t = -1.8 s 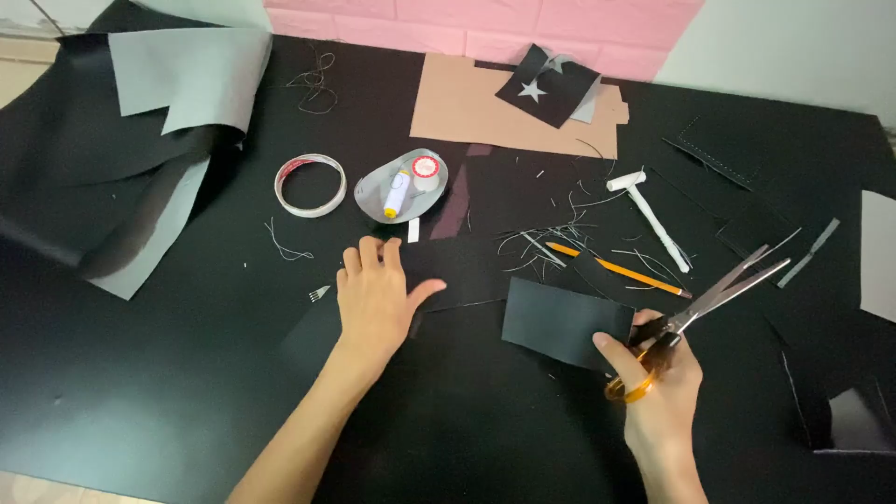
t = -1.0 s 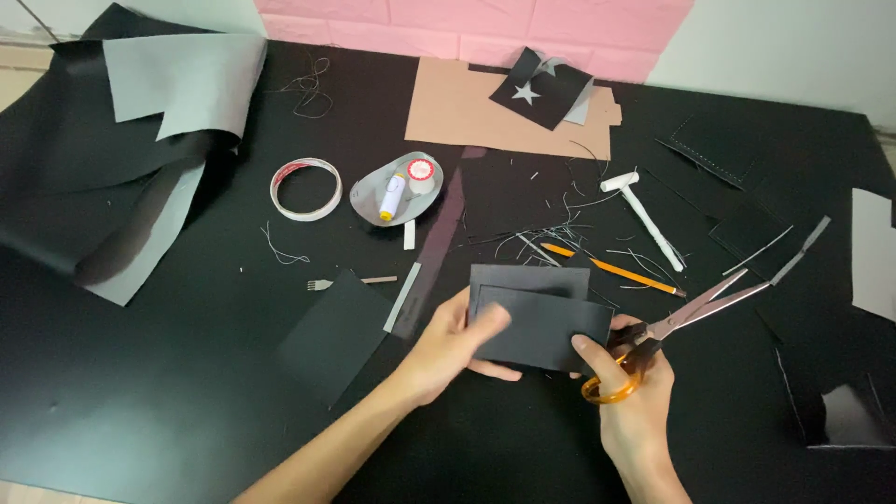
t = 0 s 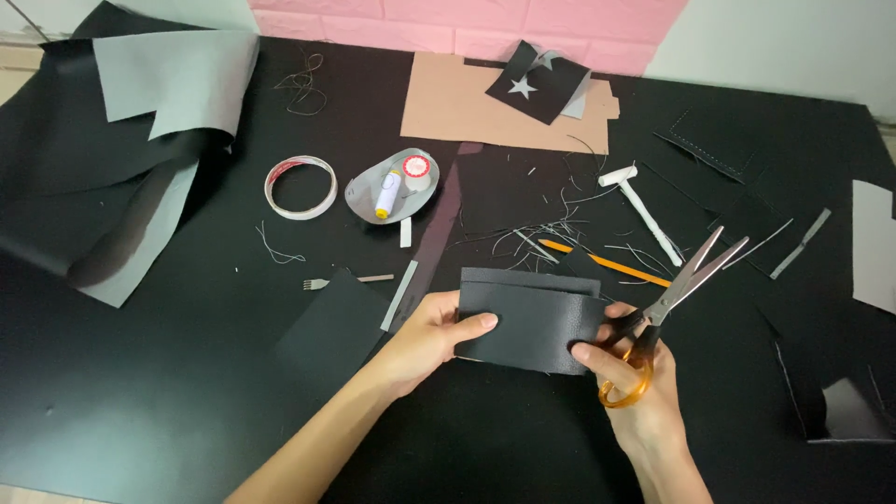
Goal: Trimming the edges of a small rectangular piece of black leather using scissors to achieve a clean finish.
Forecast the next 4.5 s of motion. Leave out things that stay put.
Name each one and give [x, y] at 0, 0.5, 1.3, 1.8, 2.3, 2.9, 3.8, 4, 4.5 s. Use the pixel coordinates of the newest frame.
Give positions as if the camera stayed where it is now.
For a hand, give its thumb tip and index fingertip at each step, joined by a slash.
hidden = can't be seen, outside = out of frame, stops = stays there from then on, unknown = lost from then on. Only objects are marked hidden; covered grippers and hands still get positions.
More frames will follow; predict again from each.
orange-handled scissors: [655, 314] [661, 322] [662, 326] [625, 324] [520, 362] [530, 360] [519, 357] stops
small black leather rectangle: [528, 328] [533, 320] [536, 308] [493, 291] [438, 271] [455, 285] [443, 294] stops
left hand: [494, 320]/[512, 303] [495, 321]/[475, 308] [522, 356]/[543, 345] [513, 321]/[515, 329] [474, 293]/[452, 284] [499, 316]/[495, 323] [499, 310]/[494, 320] [500, 310]/[495, 323] [497, 308]/[478, 292]
right hand: [580, 350]/[607, 316] [584, 334]/[616, 317] [587, 343]/[613, 320] [576, 358]/[576, 315] [502, 420]/[497, 392] [511, 406]/[507, 386] [498, 408]/[501, 387] stops

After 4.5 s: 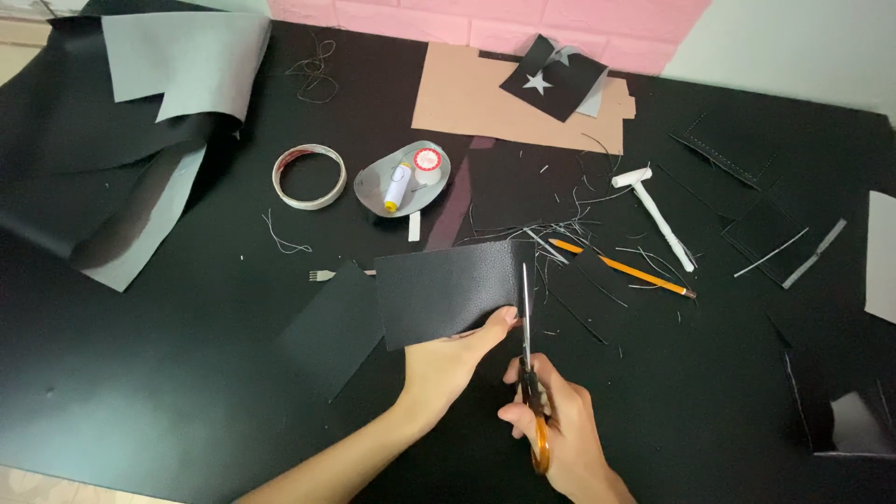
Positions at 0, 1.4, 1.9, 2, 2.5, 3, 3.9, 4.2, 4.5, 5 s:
small black leather rectangle: [454, 294] [455, 295] [451, 287] [451, 288] [455, 297] [460, 299] [442, 328] [443, 337] stops
left hand: [508, 309]/[489, 291] [503, 302]/[477, 290] [496, 286]/[477, 317] [496, 289]/[478, 302] [499, 294]/[470, 278] [505, 300]/[482, 288] [464, 293]/[468, 267] [469, 294]/[474, 291] [474, 299]/[477, 291] [479, 296]/[478, 281]
right hand: [500, 405]/[507, 388] [498, 406]/[503, 389] [494, 403]/[502, 391] [492, 404]/[500, 392] [492, 402]/[499, 389] [496, 397]/[502, 382] [513, 408]/[506, 410] [510, 411]/[505, 405] [505, 413]/[503, 397] [500, 412]/[509, 397]

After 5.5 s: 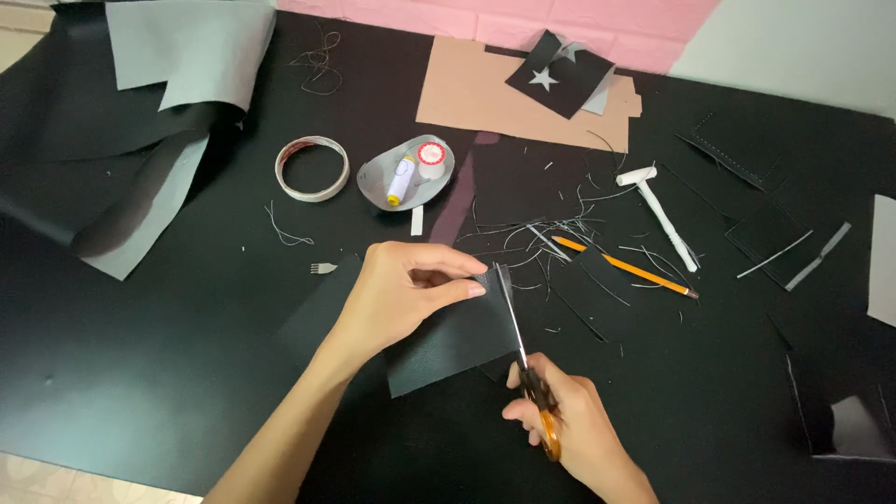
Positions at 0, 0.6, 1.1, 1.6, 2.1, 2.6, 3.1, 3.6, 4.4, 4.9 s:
orange-handled scissors: [524, 357] [524, 356] [525, 356] [528, 357] [530, 356] [532, 354] [616, 328] [722, 336] [681, 326] [667, 333]
small black leather rectangle: [448, 333] [452, 334] [452, 335] [460, 341] [461, 345] [465, 345] [506, 343] [594, 312] [565, 323] [539, 289]
thin black leather strip: hidden hidden hidden hidden hidden hidden hidden hidden [429, 273] [372, 283]
left hand: [481, 289]/[483, 270] [485, 292]/[489, 274] [485, 293]/[489, 275] [492, 300]/[498, 285] [497, 309]/[502, 291] [499, 311]/[507, 290] [502, 289]/[514, 285] [490, 303]/[489, 295] [430, 307]/[446, 278] [500, 316]/[493, 312]
right hand: [502, 405]/[513, 393] [503, 402]/[512, 390] [502, 401]/[515, 391] [505, 400]/[511, 387] [508, 399]/[508, 377] [508, 394]/[513, 375] [548, 353]/[567, 338] [649, 322]/[665, 318] [621, 328]/[635, 317] [590, 334]/[615, 327]

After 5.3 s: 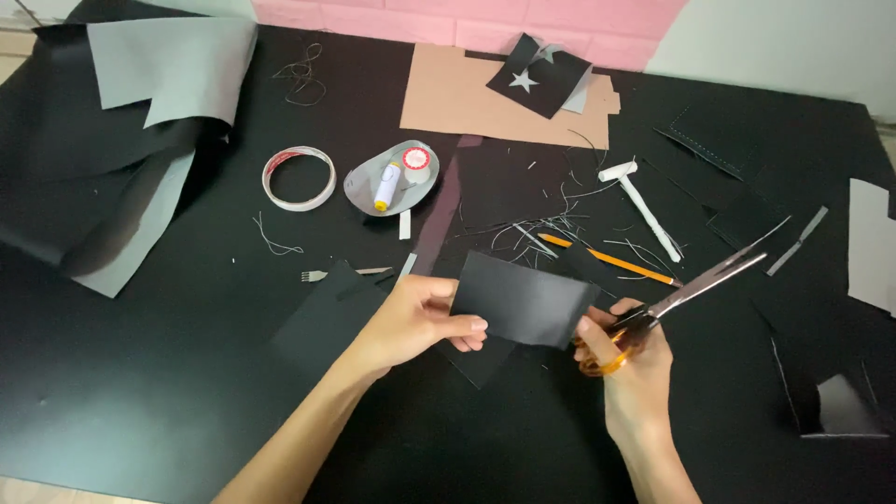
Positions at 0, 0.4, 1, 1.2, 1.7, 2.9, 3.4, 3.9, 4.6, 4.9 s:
orange-handled scissors: [654, 312] [657, 313] [654, 314] [656, 320] [576, 328] [532, 350] [532, 346] [536, 344] [544, 341] [543, 340]
small black leather rectangle: [524, 300] [520, 300] [517, 322] [524, 312] [440, 281] [455, 295] [454, 295] [464, 300] [474, 303] [474, 299]
left hand: [485, 326]/[479, 327] [483, 326]/[478, 328] [487, 323]/[494, 321] [482, 341]/[523, 310] [488, 291]/[494, 327] [509, 307]/[494, 302] [508, 306]/[498, 296] [515, 314]/[503, 309] [518, 321]/[493, 308] [517, 319]/[492, 317]
right hand: [587, 326]/[610, 308] [586, 325]/[606, 309] [584, 329]/[600, 326] [583, 332]/[609, 327] [556, 377]/[534, 309] [503, 396]/[511, 374] [504, 393]/[513, 377] [510, 392]/[512, 372] [520, 384]/[516, 367] [513, 370]/[515, 361]

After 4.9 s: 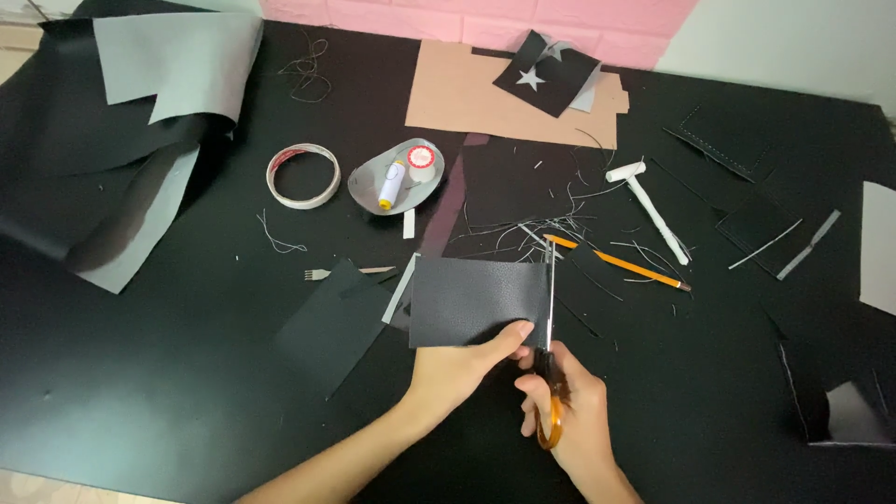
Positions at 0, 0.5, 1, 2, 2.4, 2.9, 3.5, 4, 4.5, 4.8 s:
orange-handled scissors: [549, 344] [613, 328] [609, 317] [516, 365] [523, 355] stops
small black leather rectangle: [479, 302] [485, 315] [491, 308] [429, 274] [443, 283] [442, 286] [442, 283] [437, 284] [448, 293] [448, 295]
left hand: [522, 323]/[497, 320] [525, 328]/[503, 315] [531, 331]/[529, 343] [486, 284]/[467, 289] [499, 296]/[477, 291] [500, 295]/[503, 320] [498, 297]/[500, 308] [499, 289]/[496, 300] [506, 299]/[499, 331] [506, 300]/[502, 333]
right hand: [517, 375]/[519, 365] [545, 351]/[566, 323] [550, 349]/[563, 323] [492, 426]/[496, 390] [493, 417]/[509, 378] [493, 409]/[511, 375] stops

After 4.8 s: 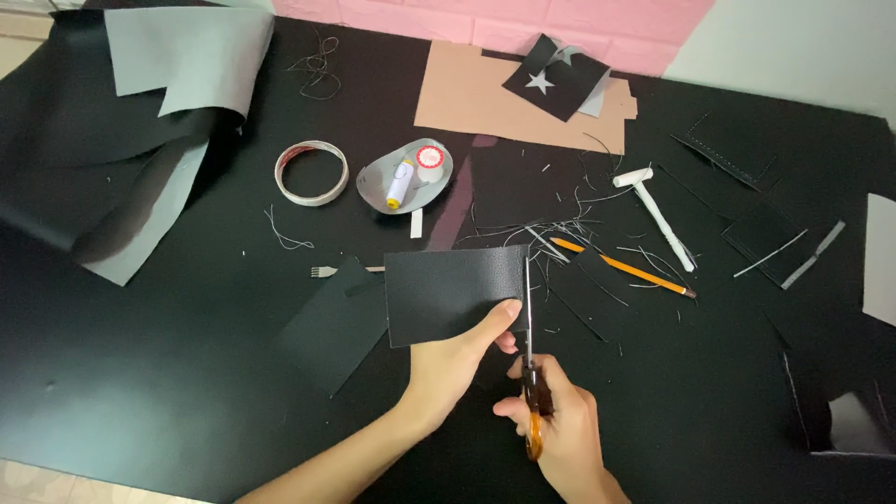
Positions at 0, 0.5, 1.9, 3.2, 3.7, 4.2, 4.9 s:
orange-handled scissors: [529, 351] [537, 350] [545, 349] [560, 345] [571, 342] [620, 302] [556, 343]
small black leather rectangle: [456, 295] [467, 297] [476, 309] [490, 321] [495, 325] [462, 297] [482, 320]
left hand: [515, 302]/[510, 335] [521, 310]/[504, 322] [524, 316]/[508, 327] [536, 332]/[520, 339] [541, 338]/[531, 342] [507, 305]/[488, 314] [531, 328]/[513, 325]
right hand: [494, 409]/[514, 380] [503, 400]/[519, 372] [507, 396]/[523, 371] [524, 391]/[531, 366] [542, 377]/[545, 356] [591, 335]/[622, 308] [532, 391]/[523, 361]

